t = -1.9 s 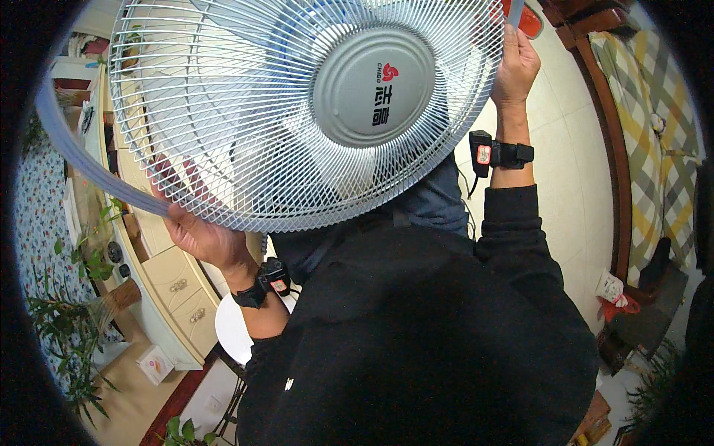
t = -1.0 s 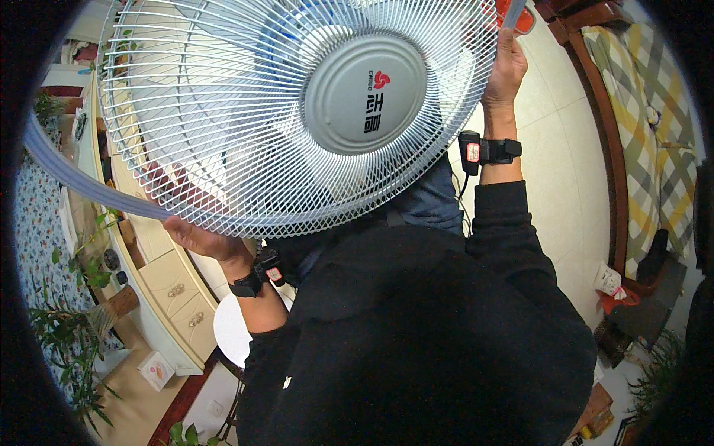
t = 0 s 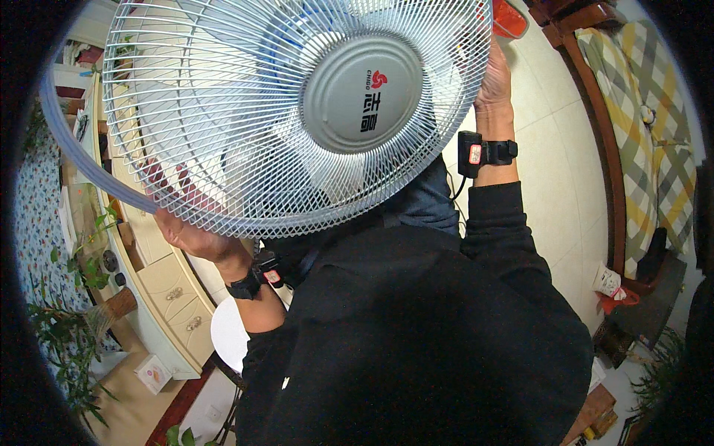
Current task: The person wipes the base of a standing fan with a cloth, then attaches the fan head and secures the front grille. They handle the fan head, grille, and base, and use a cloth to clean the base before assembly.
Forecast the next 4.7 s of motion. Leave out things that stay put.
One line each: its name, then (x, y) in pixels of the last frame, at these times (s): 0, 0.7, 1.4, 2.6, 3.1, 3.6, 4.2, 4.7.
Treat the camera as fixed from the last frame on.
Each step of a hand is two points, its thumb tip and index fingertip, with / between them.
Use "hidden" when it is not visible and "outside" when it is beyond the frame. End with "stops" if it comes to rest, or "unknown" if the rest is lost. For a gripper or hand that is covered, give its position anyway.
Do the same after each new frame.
light blue plastic grille ring: (89, 169) (94, 171) (101, 167) (111, 170) (113, 171) (128, 176) stops
right hand: (489, 33)/(469, 21) (494, 34)/(462, 38) (480, 52)/(456, 42) (478, 57)/(455, 48) (474, 58)/(456, 57) (479, 49)/(463, 61) (484, 49)/(458, 53) (481, 49)/(458, 56)

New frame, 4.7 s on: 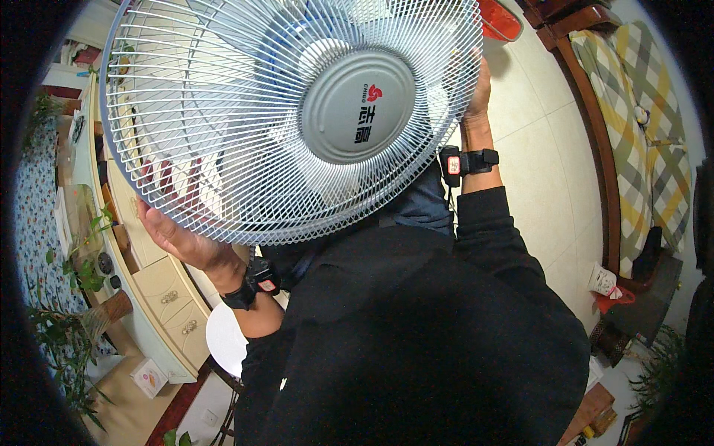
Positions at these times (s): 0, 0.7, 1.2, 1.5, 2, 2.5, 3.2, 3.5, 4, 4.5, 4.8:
light blue plastic grille ring: (123, 173) (118, 173) (117, 174) (118, 176) (123, 172) (122, 172) (124, 175) (132, 182) (167, 176) (177, 175) (163, 183)
left hand: (143, 214)/(144, 172) (139, 209)/(138, 170) (133, 210)/(134, 168) (134, 205)/(133, 165) (131, 198)/(131, 165) (129, 191)/(133, 161) (135, 190)/(145, 171) (144, 192)/(153, 176) (180, 212)/(180, 176) (191, 214)/(192, 186) (186, 209)/(198, 176)
right hand: (477, 51)/(454, 58) (478, 52)/(456, 56) (482, 50)/(459, 49) (480, 48)/(459, 50) (476, 44)/(456, 47) (477, 44)/(457, 48) (480, 44)/(460, 50) (477, 46)/(452, 45) (482, 51)/(461, 37) (486, 54)/(458, 38) (466, 47)/(450, 38)

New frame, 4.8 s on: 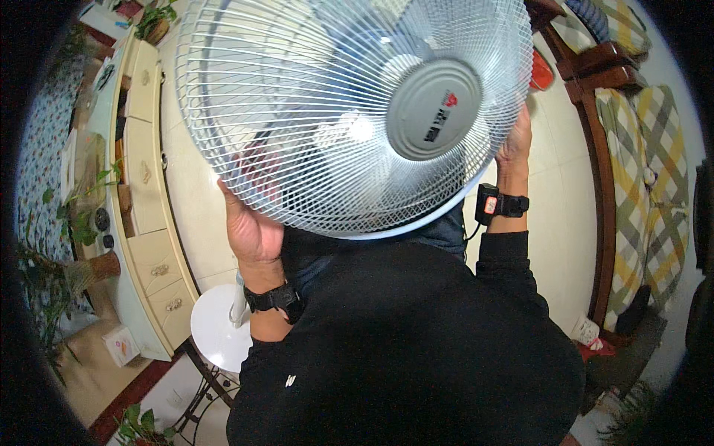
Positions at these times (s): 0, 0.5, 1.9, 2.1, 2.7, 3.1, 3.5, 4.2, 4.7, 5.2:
standing fan with wire grille: (370, 109) (371, 109) (371, 106) (371, 103) (369, 99) (375, 97) (378, 95) (374, 98) stops
light blue plastic grille ring: (201, 151) (190, 144) (190, 148) (188, 145) (175, 144) (183, 150) (180, 146) (163, 157) (180, 167) (168, 160)
left hand: (219, 185)/(240, 154) (228, 195)/(225, 166) (222, 198)/(230, 177) (220, 200)/(225, 180) (208, 201)/(219, 184) (210, 195)/(221, 183) (210, 196)/(214, 183) (214, 206)/(209, 192) stops
right hand: (513, 94)/(501, 82) (515, 101)/(496, 85) (510, 109)/(496, 96) (513, 108)/(499, 92) (518, 104)/(502, 86) (520, 103)/(503, 86) (520, 102)/(504, 87) (521, 103)/(506, 89) (517, 101)/(503, 88) (513, 99)/(502, 84)

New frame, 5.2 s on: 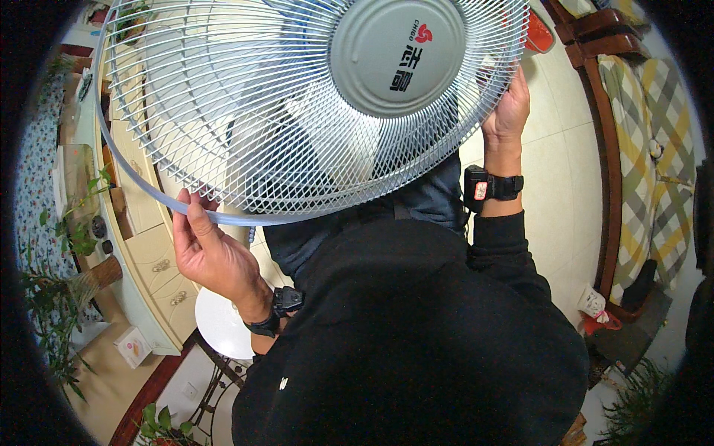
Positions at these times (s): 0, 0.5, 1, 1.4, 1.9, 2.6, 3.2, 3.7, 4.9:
standing fan with wire grille: (343, 70) (341, 70) (342, 74) (343, 75) (343, 72) (338, 60) (338, 40) (337, 38) (331, 27)
light blue plastic grille ring: (131, 173) (128, 171) (127, 178) (125, 179) (115, 178) (171, 143) (194, 123) (176, 95) outside
left hand: (189, 207)/(183, 191) (195, 204)/(184, 192) (203, 212)/(184, 199) (199, 219)/(184, 200) (193, 214)/(179, 197) (205, 188)/(193, 175) (205, 178)/(210, 157) (193, 172)/(189, 146) (105, 49)/(143, 5)
right hand: (512, 62)/(498, 45) (509, 60)/(496, 43) (511, 63)/(499, 46) (510, 63)/(497, 44) (513, 63)/(501, 46) (511, 64)/(499, 45) (510, 64)/(499, 47) (513, 62)/(497, 42) (514, 35)/(490, 13)

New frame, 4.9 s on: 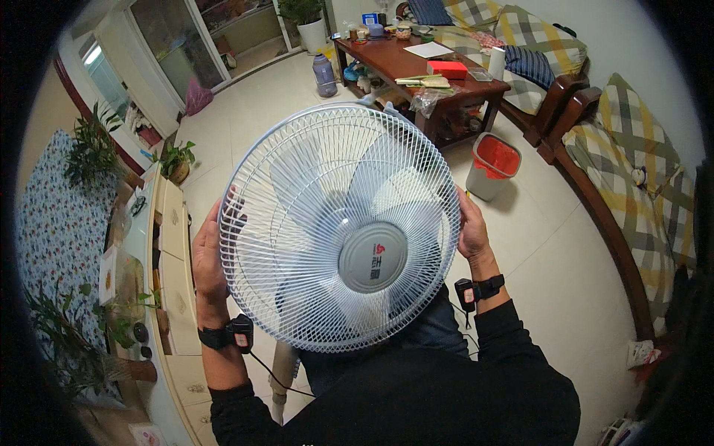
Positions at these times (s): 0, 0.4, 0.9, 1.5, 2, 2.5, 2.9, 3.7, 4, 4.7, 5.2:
standing fan with wire grille: (344, 232) (345, 229) (339, 226) (350, 235) (359, 229) (348, 229) (352, 219) (355, 208) stops
light blue plastic grille ring: (229, 184) (243, 169) (241, 176) (248, 250) (252, 238) (255, 163) (258, 157) (265, 149) stops
left hand: (212, 222)/(230, 197) (222, 194)/(239, 174) (228, 188)/(244, 166) (248, 185)/(260, 153) (254, 171)/(260, 149) (243, 176)/(256, 156) (237, 181)/(252, 159) (233, 187)/(244, 166) (235, 188)/(250, 168) (239, 183)/(255, 164) (239, 182)/(255, 162)
right hand: (462, 193)/(444, 182) (446, 171)/(433, 156) (442, 155)/(431, 137) (460, 137)/(444, 130) (462, 128)/(446, 127) (438, 138)/(420, 137) (416, 127)/(396, 133) (397, 123)/(382, 126) (392, 116)/(373, 121) (391, 111)/(377, 119) (381, 110)/(374, 123)

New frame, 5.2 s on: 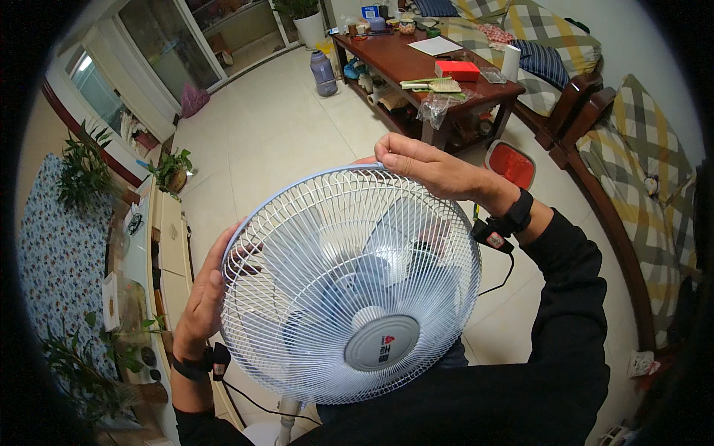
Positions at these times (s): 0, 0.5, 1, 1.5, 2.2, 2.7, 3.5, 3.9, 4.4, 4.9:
standing fan with wire grille: (354, 288) (352, 290) (354, 293) (351, 295) (336, 322) (337, 318) (341, 313) (342, 316) (334, 319) (330, 322)
light blue plastic grille ring: (242, 225) (241, 229) (244, 230) (240, 237) (245, 326) (285, 315) (306, 303) (304, 305) (253, 299) (229, 297)
left hand: (217, 272)/(236, 226) (218, 273)/(240, 228) (222, 273)/(243, 225) (220, 271)/(234, 219) (297, 394)/(266, 363) (286, 391)/(262, 350) (269, 392)/(262, 345) (268, 383)/(251, 352) (230, 344)/(242, 318) (225, 335)/(231, 313)
right hand: (386, 158)/(377, 169) (376, 152)/(352, 159) (392, 162)/(375, 169) (392, 159)/(372, 158) (394, 138)/(393, 147) (403, 123)/(415, 136) (414, 120)/(417, 129) (412, 125)/(411, 130) (396, 131)/(406, 143) (380, 149)/(385, 160)

